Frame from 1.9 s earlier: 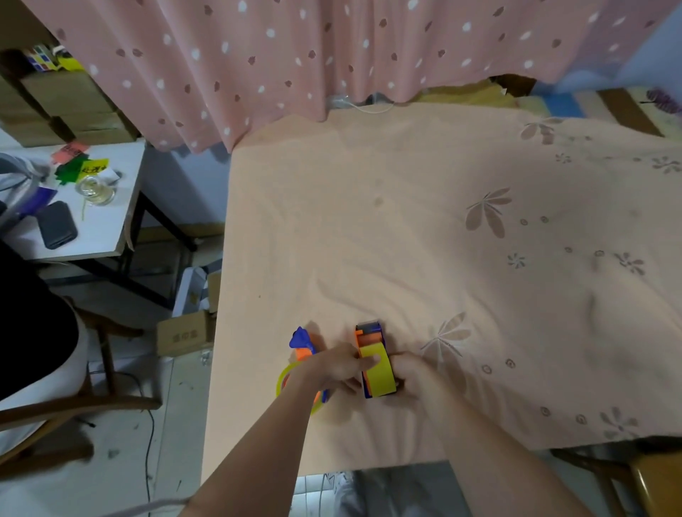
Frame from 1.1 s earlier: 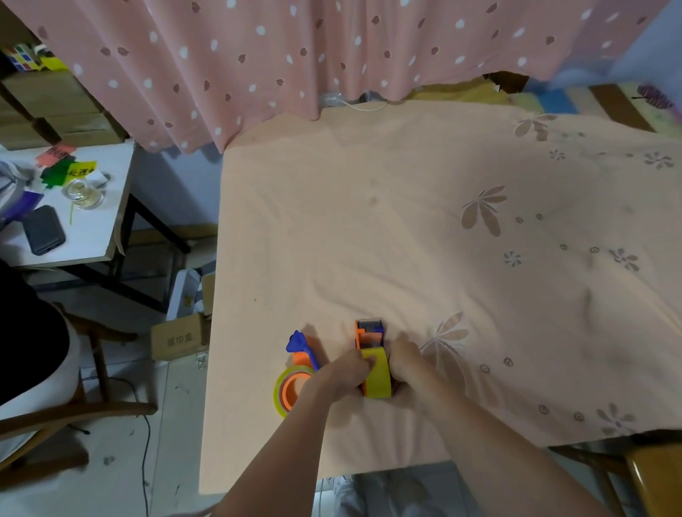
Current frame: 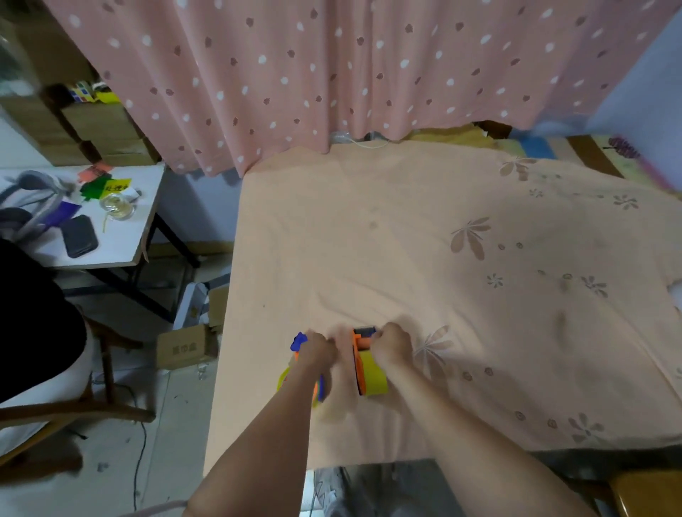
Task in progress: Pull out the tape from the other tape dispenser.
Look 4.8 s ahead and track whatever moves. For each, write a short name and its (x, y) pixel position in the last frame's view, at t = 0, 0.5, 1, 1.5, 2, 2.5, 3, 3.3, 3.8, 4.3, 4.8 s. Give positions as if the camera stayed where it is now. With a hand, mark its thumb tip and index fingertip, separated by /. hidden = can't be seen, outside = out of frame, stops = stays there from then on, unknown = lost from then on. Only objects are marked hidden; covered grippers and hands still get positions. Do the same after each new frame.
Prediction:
orange and blue tape dispenser with yellow roll: (297, 364) (297, 377) (297, 356) (321, 295) (355, 273) (376, 281) (383, 287) (382, 287) (378, 282) (375, 278) (382, 288)
left hand: (330, 342)/(324, 351) (277, 387)/(277, 388) (283, 354)/(287, 368) (331, 290)/(341, 297) (371, 272)/(364, 269) (389, 273)/(375, 263) (393, 273)/(385, 276) (394, 283)/(381, 273) (392, 289)/(378, 270) (389, 268)/(377, 264) (399, 293)/(383, 273)
right hand: (378, 334)/(377, 340) (310, 378)/(322, 368) (312, 367)/(324, 354) (339, 303)/(331, 301) (379, 245)/(373, 240) (368, 258)/(370, 258) (375, 260)/(378, 263) (381, 239)/(384, 244) (389, 220)/(384, 226) (391, 218)/(384, 226) (409, 212)/(395, 217)

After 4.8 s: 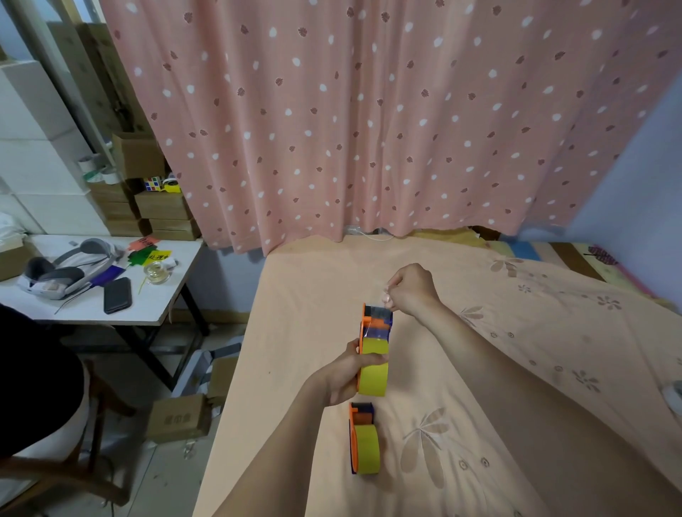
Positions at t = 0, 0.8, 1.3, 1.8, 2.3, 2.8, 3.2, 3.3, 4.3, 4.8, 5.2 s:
orange and blue tape dispenser with yellow roll: (374, 352) (372, 355) (370, 351) (366, 338) (359, 332) (359, 344) (340, 375) (335, 386) (312, 433) stops
left hand: (390, 360)/(379, 344) (387, 373)/(371, 346) (378, 376)/(376, 344) (372, 359)/(382, 342) (362, 346)/(375, 334) (366, 346)/(378, 343) (351, 375)/(358, 376) (340, 382)/(350, 388) (316, 428)/(319, 429) (314, 412)/(314, 425) unknown
right hand: (400, 294)/(389, 297) (385, 284)/(379, 289) (398, 279)/(388, 275) (400, 290)/(390, 278) (383, 297)/(375, 303) (370, 328)/(359, 329) (354, 387)/(339, 366) (347, 397)/(332, 379) (310, 432)/(319, 429) (308, 423)/(320, 428) unknown

